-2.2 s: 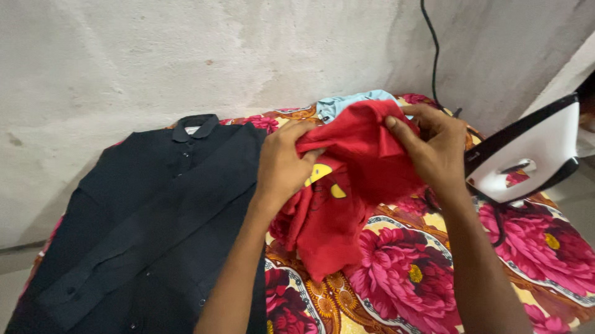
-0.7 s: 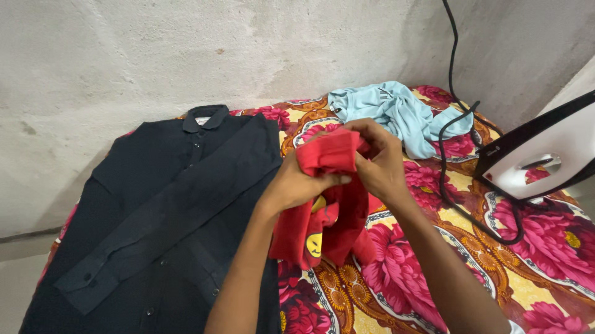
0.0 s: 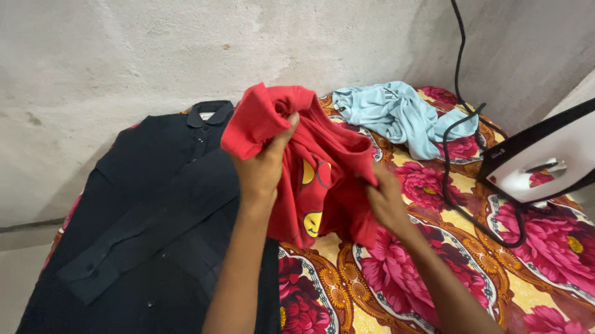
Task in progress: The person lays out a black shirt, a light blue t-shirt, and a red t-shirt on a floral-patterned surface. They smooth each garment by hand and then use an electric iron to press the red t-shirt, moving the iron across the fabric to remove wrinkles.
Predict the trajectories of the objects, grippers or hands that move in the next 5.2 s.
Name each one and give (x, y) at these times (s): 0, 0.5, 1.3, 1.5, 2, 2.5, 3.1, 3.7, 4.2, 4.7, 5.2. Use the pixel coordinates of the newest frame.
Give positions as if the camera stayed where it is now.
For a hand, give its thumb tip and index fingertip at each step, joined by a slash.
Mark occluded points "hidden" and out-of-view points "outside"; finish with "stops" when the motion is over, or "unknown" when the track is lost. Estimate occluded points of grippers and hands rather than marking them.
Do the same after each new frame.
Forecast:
red t-shirt with smiley print: (311, 167) (323, 196) (366, 267) (356, 229) (330, 207) (319, 197) (323, 186) (322, 190) (347, 204) (354, 204) (343, 215)
light blue t-shirt: (400, 115) (400, 115) (400, 115) (400, 115) (400, 115) (388, 97) (409, 90) (422, 96) (425, 99) stops
left hand: (294, 120)/(275, 108) (302, 169)/(301, 151) (320, 241)/(330, 215) (284, 166)/(283, 151) (293, 138)/(270, 111) (374, 158)/(359, 139) (378, 155)/(363, 137) (378, 155)/(364, 138) (343, 152)/(339, 148) (370, 308)/(368, 256) (314, 280)/(316, 272)
right hand: (369, 187)/(356, 168) (353, 175)/(355, 179) (426, 220)/(405, 212) (417, 169)/(420, 163) (383, 125)/(392, 99) (376, 124)/(395, 96) (408, 89)/(417, 79) (414, 115)/(408, 99) (386, 196)/(380, 193) (431, 222)/(434, 203) (424, 298)/(414, 269)

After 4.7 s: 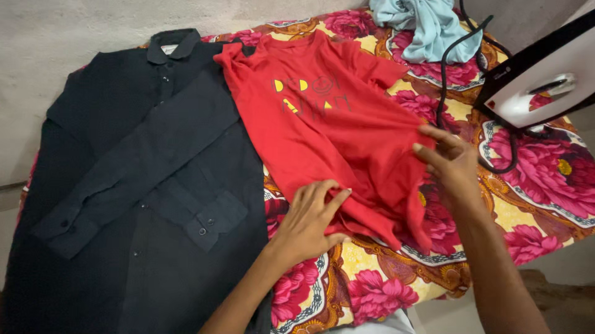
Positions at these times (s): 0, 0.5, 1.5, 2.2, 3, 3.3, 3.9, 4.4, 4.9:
red t-shirt with smiley print: (333, 139) (321, 151) (322, 161) (320, 92) (321, 113) (320, 112) (324, 135) (315, 144) (320, 127)
left hand: (349, 239)/(347, 191) (293, 219)/(295, 211) (255, 75)/(252, 58) outside (257, 166)/(238, 137) (244, 179)/(238, 160) (234, 218)/(231, 196) (247, 245)/(242, 229) (231, 227)/(225, 221)
right hand: (413, 152)/(417, 132) (402, 226)/(394, 200) (368, 67)/(371, 50) outside (403, 132)/(413, 111) (417, 157)/(424, 136) (449, 179)/(444, 171) (412, 177)/(419, 160) (239, 129)/(226, 126)

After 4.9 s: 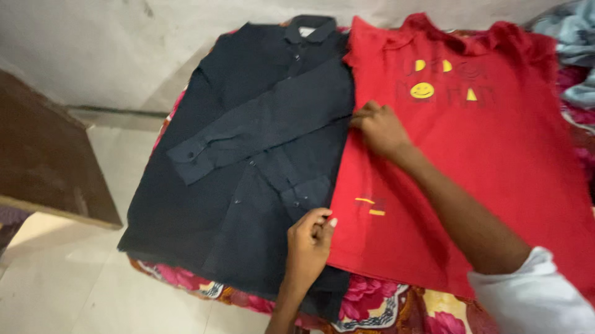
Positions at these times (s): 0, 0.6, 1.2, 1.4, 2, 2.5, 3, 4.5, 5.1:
red t-shirt with smiley print: (460, 153) (452, 147) (451, 148) (449, 148) (447, 149) (478, 166) (445, 179) (433, 159) (428, 153)
left hand: (334, 221)/(330, 214) (336, 222)/(328, 221) (333, 221)/(327, 225) (331, 222)/(326, 227) (327, 231)/(324, 231) (359, 233)/(370, 206) (517, 228)/(548, 218) (534, 129)/(544, 121) (531, 128)/(533, 120)
right hand: (362, 130)/(351, 124) (362, 119)/(363, 118) (363, 119)/(364, 119) (365, 121)/(369, 121) (343, 119)/(343, 117) (383, 207)/(377, 178) outside (555, 98)/(562, 81) (561, 58)/(580, 47)

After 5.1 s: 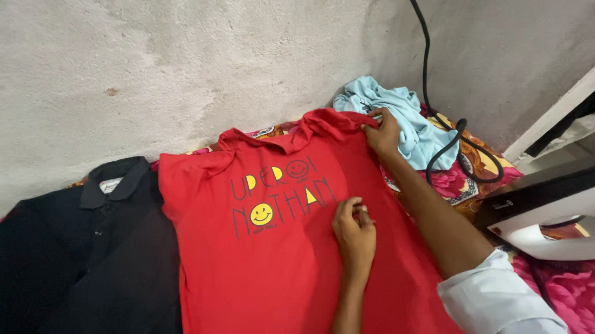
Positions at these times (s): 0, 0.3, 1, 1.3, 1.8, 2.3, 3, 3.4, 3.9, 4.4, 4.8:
red t-shirt with smiley print: (297, 255) (299, 249) (291, 247) (291, 246) (295, 243) (289, 248) (300, 236) (302, 231) (300, 231) (295, 234) (296, 234)
left hand: (363, 211)/(362, 202) (366, 205)/(361, 188) (350, 169)/(342, 150) (351, 171)/(342, 152) (350, 170)/(338, 150) (314, 165)/(306, 152) (196, 161)/(188, 151) (181, 169)/(174, 163) (149, 165)/(144, 170) (142, 201)/(137, 167) (129, 173)/(118, 155)
right hand: (362, 129)/(370, 118) (355, 144)/(364, 127) (367, 125)/(370, 119) (350, 123)/(349, 108) (334, 108)/(333, 108) (306, 146)/(299, 132) stops

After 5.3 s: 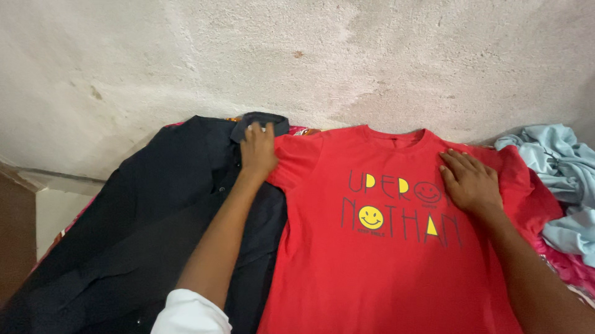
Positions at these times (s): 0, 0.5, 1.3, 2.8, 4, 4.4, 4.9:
red t-shirt with smiley print: (395, 258) (398, 257) (393, 272) (398, 268) (400, 287) stops
left hand: (269, 152)/(269, 127) (321, 134)/(320, 131) (358, 170)/(343, 151) (325, 164)/(310, 145) outside/(452, 304) outside/(442, 304) (423, 324)/(419, 292)
right hand: (444, 169)/(445, 152) (445, 170)/(446, 153) (444, 175)/(446, 155) (398, 202)/(410, 177) outside outside outside

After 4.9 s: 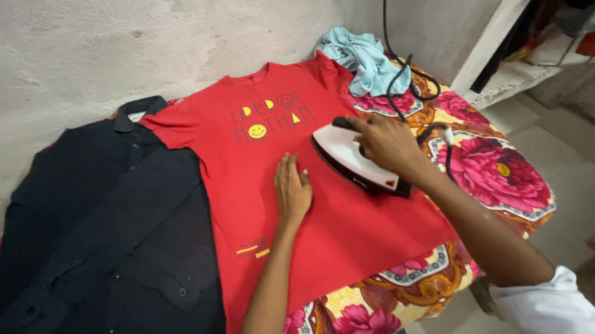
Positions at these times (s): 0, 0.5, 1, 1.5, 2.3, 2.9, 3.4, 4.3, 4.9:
white and black electric iron: (361, 160) (338, 131) (298, 77) (303, 118) (292, 86) (319, 160) (309, 94) (369, 160) (360, 135)
left hand: (305, 172)/(294, 156) (286, 145)/(281, 135) (275, 136)/(273, 129) (268, 134)/(263, 121) (265, 134)/(258, 120) (260, 139)/(251, 121) (268, 134)/(261, 120) (296, 140)/(288, 127) (299, 140)/(293, 130)
right hand: (360, 141)/(351, 120) (341, 118)/(328, 95) (293, 58)/(285, 42) (297, 108)/(291, 81) (285, 74)/(273, 54) (329, 146)/(305, 124) (314, 80)/(296, 62) (375, 146)/(363, 111) (346, 110)/(339, 89)

